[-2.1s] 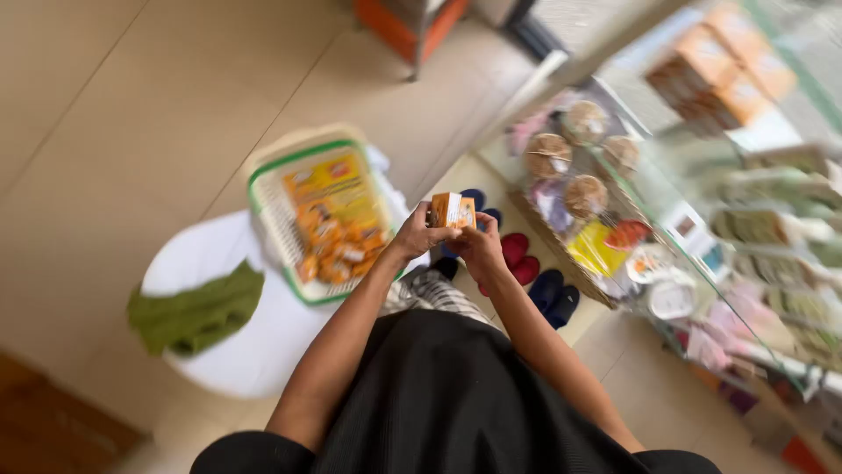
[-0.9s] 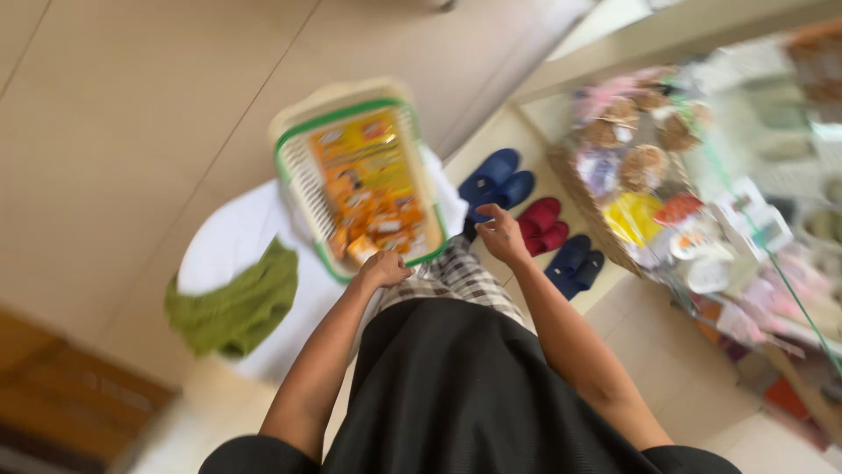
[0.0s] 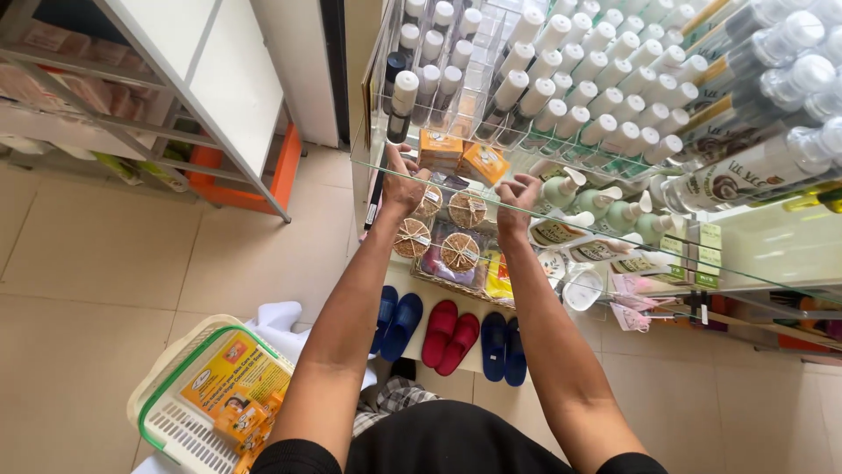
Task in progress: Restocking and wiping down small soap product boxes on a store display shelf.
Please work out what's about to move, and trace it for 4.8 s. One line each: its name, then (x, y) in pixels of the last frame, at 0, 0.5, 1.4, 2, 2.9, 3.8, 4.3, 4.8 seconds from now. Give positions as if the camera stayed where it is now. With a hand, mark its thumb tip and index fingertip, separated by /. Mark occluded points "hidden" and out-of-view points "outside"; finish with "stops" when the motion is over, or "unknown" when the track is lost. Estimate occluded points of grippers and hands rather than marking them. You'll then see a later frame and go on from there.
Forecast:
orange soap box: (441, 144) (440, 158) (329, 353) (288, 468) hidden hidden hidden hidden
orange soap box: (484, 162) (462, 208) (329, 331) (282, 446) hidden hidden hidden hidden
orange soap box: hidden hidden hidden hidden (438, 161) (471, 153) (454, 184) (333, 383)
orange soap box: hidden hidden hidden hidden (477, 175) (521, 167) (497, 197) (348, 378)
left hand: (427, 172)/(408, 148) (440, 171)/(422, 134) (326, 365)/(296, 353) outside (289, 379)/(279, 359) (468, 174)/(438, 131) (469, 200)/(435, 185) (349, 385)/(342, 401)
right hand: (501, 186)/(518, 175) (462, 204)/(489, 178) (326, 337)/(318, 331) outside/(279, 458) (406, 335)/(406, 325) (511, 183)/(550, 165) (476, 208)/(504, 208) (357, 391)/(373, 365)

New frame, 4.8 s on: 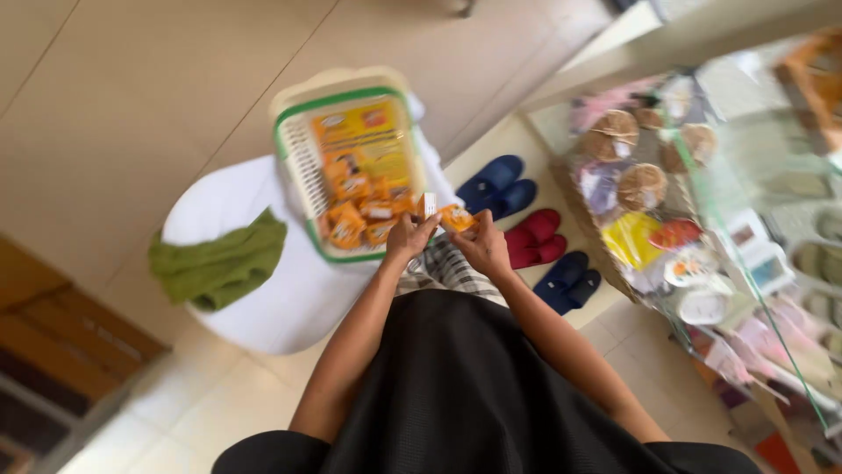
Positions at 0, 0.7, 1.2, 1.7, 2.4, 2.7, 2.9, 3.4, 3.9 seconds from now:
orange soap box: (426, 207) (375, 222) hidden hidden hidden hidden hidden hidden hidden
orange soap box: (455, 219) (394, 210) hidden hidden hidden hidden hidden hidden hidden
orange soap box: hidden hidden hidden outside (814, 196) (810, 212) stops
left hand: (439, 220)/(419, 225) (391, 235)/(374, 217) (486, 200)/(483, 183) (730, 161)/(755, 135) (816, 123)/outside outside outside (807, 122)/outside (756, 145)/(818, 130)
right hand: (452, 234)/(476, 222) (404, 228)/(415, 206) (502, 228)/(509, 218) (769, 208)/(780, 198) outside outside (828, 131)/outside (781, 164)/(787, 158) (770, 192)/(803, 189)

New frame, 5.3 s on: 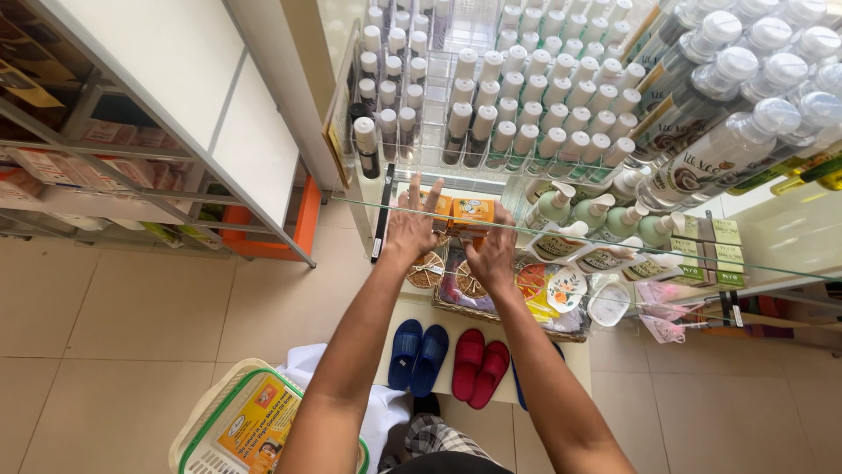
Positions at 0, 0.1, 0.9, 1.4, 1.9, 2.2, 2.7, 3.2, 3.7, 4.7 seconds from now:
orange soap box: hidden hidden (408, 262) (333, 425) outside outside outside (255, 425) hidden hidden
orange soap box: (476, 245) (479, 250) (487, 256) (350, 410) outside outside (276, 471) hidden hidden hidden
orange soap box: (474, 211) (474, 211) (474, 211) (474, 211) (474, 211) (474, 211) (474, 211) (474, 211) (474, 211) (451, 208)
left hand: (427, 241)/(438, 181) (427, 248)/(438, 188) (419, 267)/(393, 233) (331, 411)/(331, 393) outside outside outside/(241, 471) outside (300, 461)/(293, 448) (406, 222)/(420, 187)
right hand: (466, 245)/(493, 202) (463, 256)/(492, 219) (486, 269)/(511, 253) (350, 426)/(347, 388) outside outside (373, 463)/(374, 439) (361, 459)/(364, 437) (346, 440)/(350, 417) (457, 236)/(458, 193)

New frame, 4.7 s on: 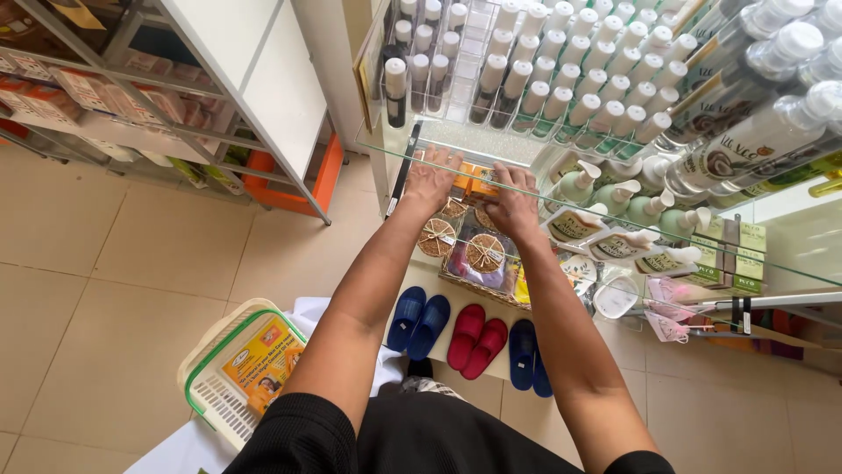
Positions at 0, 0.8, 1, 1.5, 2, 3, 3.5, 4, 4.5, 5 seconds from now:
orange soap box: (454, 172) (337, 340) (307, 405) (296, 437) (292, 407) hidden hidden hidden hidden hidden
orange soap box: (484, 182) (348, 334) (323, 407) (321, 427) (304, 390) hidden hidden hidden hidden hidden
orange soap box: (453, 181) (453, 181) (453, 181) (453, 181) (453, 181) (453, 181) (459, 163) (450, 201) (337, 379) (317, 421)
orange soap box: (495, 196) (495, 196) (495, 196) (495, 196) (495, 196) (495, 196) (490, 176) (486, 210) (346, 373) (328, 417)
left hand: (439, 186)/(459, 152) (296, 353)/(326, 335) (281, 415)/(283, 407) (264, 453)/(279, 442) (288, 412)/(287, 412) (416, 250)/(414, 228) (454, 196)/(463, 148) (453, 204)/(440, 182) (324, 378)/(333, 372) (311, 423)/(307, 436)
right hand: (489, 207)/(498, 162) (320, 365)/(327, 329) (302, 446)/(285, 407) (299, 450)/(301, 426) (301, 433)/(300, 408) (468, 250)/(475, 235) (487, 200)/(513, 157) (468, 217)/(485, 208) (342, 387)/(340, 368) (356, 423)/(357, 409)

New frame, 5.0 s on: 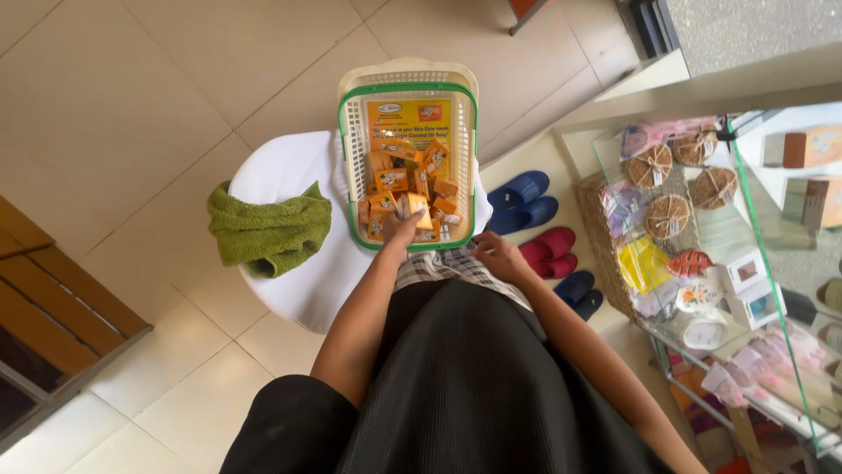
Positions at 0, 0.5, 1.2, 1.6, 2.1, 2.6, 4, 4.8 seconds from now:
orange soap box: (412, 208) (418, 177) hidden hidden hidden hidden hidden hidden
orange soap box: (420, 213) (423, 186) hidden hidden hidden hidden hidden hidden
orange soap box: (809, 147) (809, 147) (809, 147) (836, 133) (817, 162) (548, 230) (446, 244) (439, 232)
orange soap box: (818, 201) (818, 201) (818, 201) (835, 185) (806, 188) (559, 235) (483, 238) (469, 231)
left hand: (423, 211)/(401, 214) (431, 164)/(429, 177) (779, 207)/(813, 179) (834, 178)/outside outside (563, 255)/(555, 213) (450, 233)/(440, 221) (435, 216)/(442, 207)
right hand: (473, 251)/(476, 239) (495, 246)/(500, 234) (800, 236)/outside (828, 198)/outside (832, 200)/(816, 202) (575, 250)/(573, 224) (483, 219)/(477, 218) (445, 254)/(466, 226)

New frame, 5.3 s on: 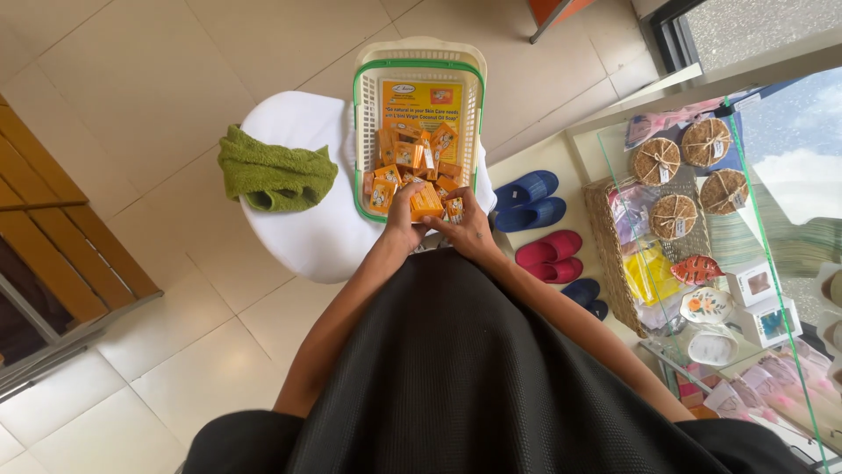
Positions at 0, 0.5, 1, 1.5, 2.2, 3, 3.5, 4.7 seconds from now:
green towel: (275, 172) (275, 172) (275, 172) (275, 172) (275, 172) (319, 160) (465, 203) (480, 192)
orange soap box: (424, 201) (426, 221) (425, 199) (427, 160) (424, 119) (433, 125) stops
orange soap box: (451, 209) (440, 217) (445, 196) (459, 172) (462, 181) stops
left hand: (420, 182)/(427, 181) (443, 200)/(444, 205) (429, 194)/(421, 199) (428, 164)/(409, 161) (432, 134)/(407, 127) (314, 162)/(296, 151) (489, 236)/(482, 210) (464, 167)/(495, 166)
right hand: (426, 220)/(451, 201) (448, 207)/(453, 193) (458, 216)/(458, 210) (461, 193)/(463, 187) (508, 218)/(510, 209) (499, 203)/(492, 199) (490, 175)/(461, 178) (469, 191)/(493, 128)

